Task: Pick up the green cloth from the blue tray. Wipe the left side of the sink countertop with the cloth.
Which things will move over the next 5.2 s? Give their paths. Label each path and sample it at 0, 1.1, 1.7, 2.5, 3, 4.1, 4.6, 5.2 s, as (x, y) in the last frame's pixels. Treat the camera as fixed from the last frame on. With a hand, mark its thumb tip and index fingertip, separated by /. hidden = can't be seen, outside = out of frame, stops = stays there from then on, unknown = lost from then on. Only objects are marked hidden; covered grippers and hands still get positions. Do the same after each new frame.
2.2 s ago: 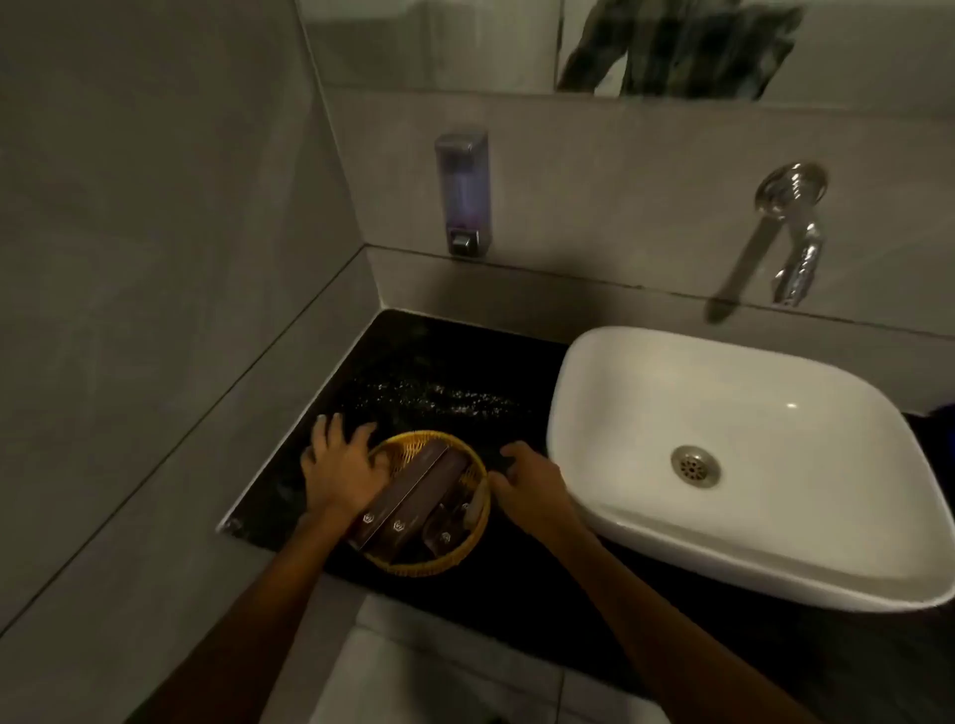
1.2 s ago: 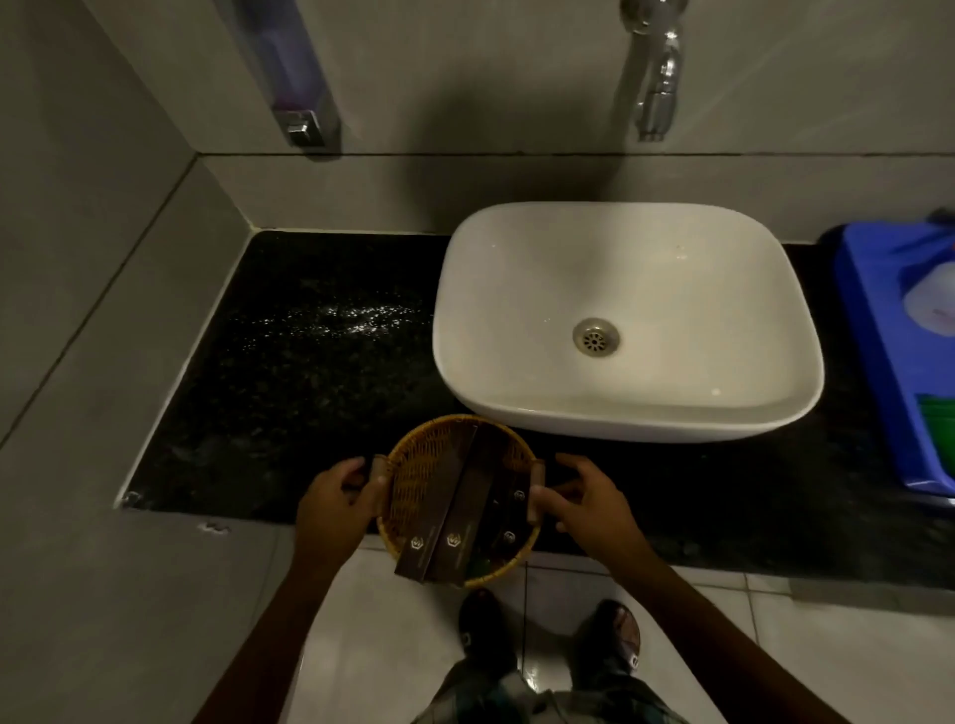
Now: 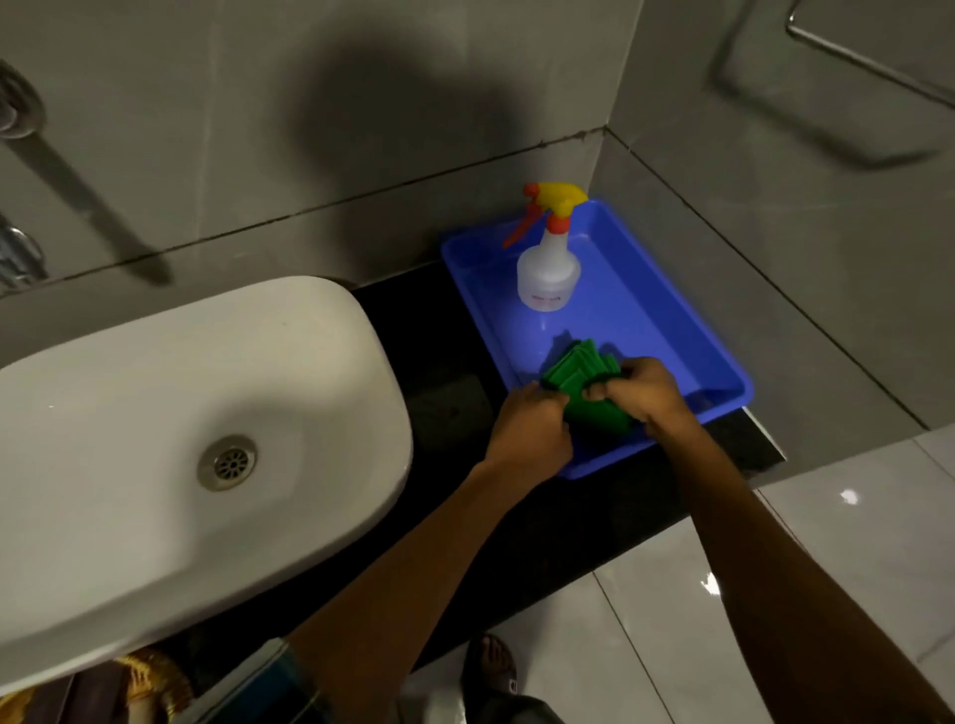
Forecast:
folded green cloth: (586, 387) outside outside outside outside outside outside outside
left hand: (561, 424)/(561, 402) outside outside outside outside outside outside outside
right hand: (584, 392)/(603, 385) outside outside outside outside outside outside outside

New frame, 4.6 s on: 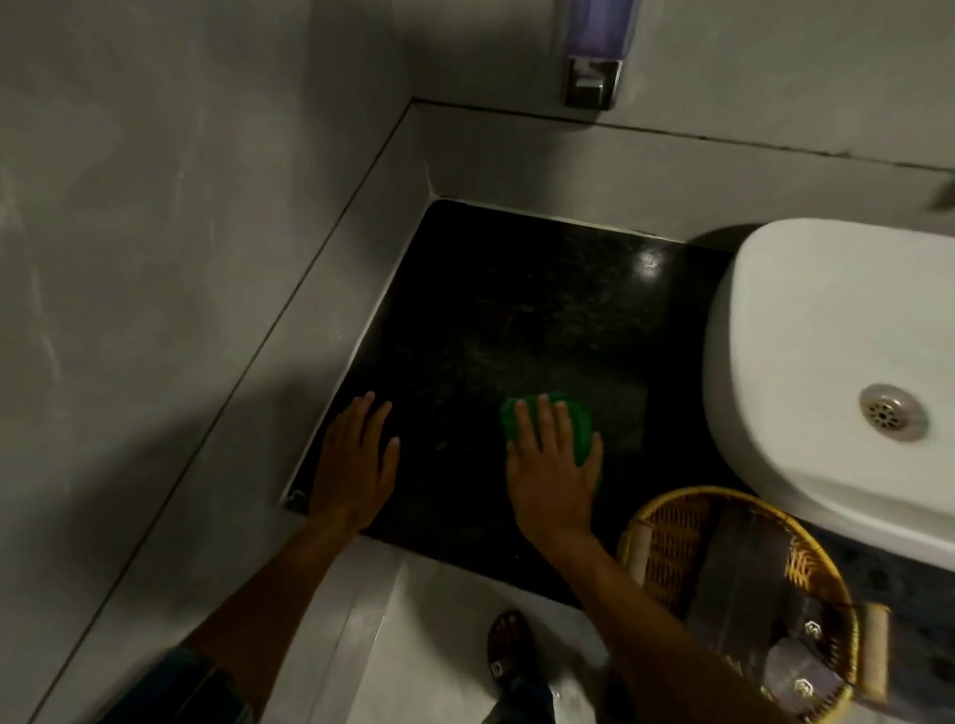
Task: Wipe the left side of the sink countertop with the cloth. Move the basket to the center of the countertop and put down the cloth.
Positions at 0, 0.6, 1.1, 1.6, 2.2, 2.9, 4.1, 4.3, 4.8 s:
round wicker basket with brown boxes: (740, 605) (740, 605) (740, 605) (740, 605) (739, 620) (555, 481) (554, 458) stops
folded green cloth: (548, 427) (442, 462) (469, 465) (578, 311) (602, 332) (602, 332) (620, 264) (797, 242) outside
left hand: (394, 439)/(384, 405) (388, 433)/(383, 402) (388, 437)/(383, 404) (388, 437)/(383, 404) (642, 559)/(621, 531) (466, 441)/(460, 444) (608, 256)/(595, 258) (771, 236)/(750, 234) outside
right hand: (513, 450)/(522, 409) (401, 487)/(412, 438) (441, 485)/(442, 435) (536, 307)/(562, 283) (851, 635)/(876, 626) (641, 472)/(643, 465) (627, 283)/(650, 288) (799, 264)/(851, 228) outside

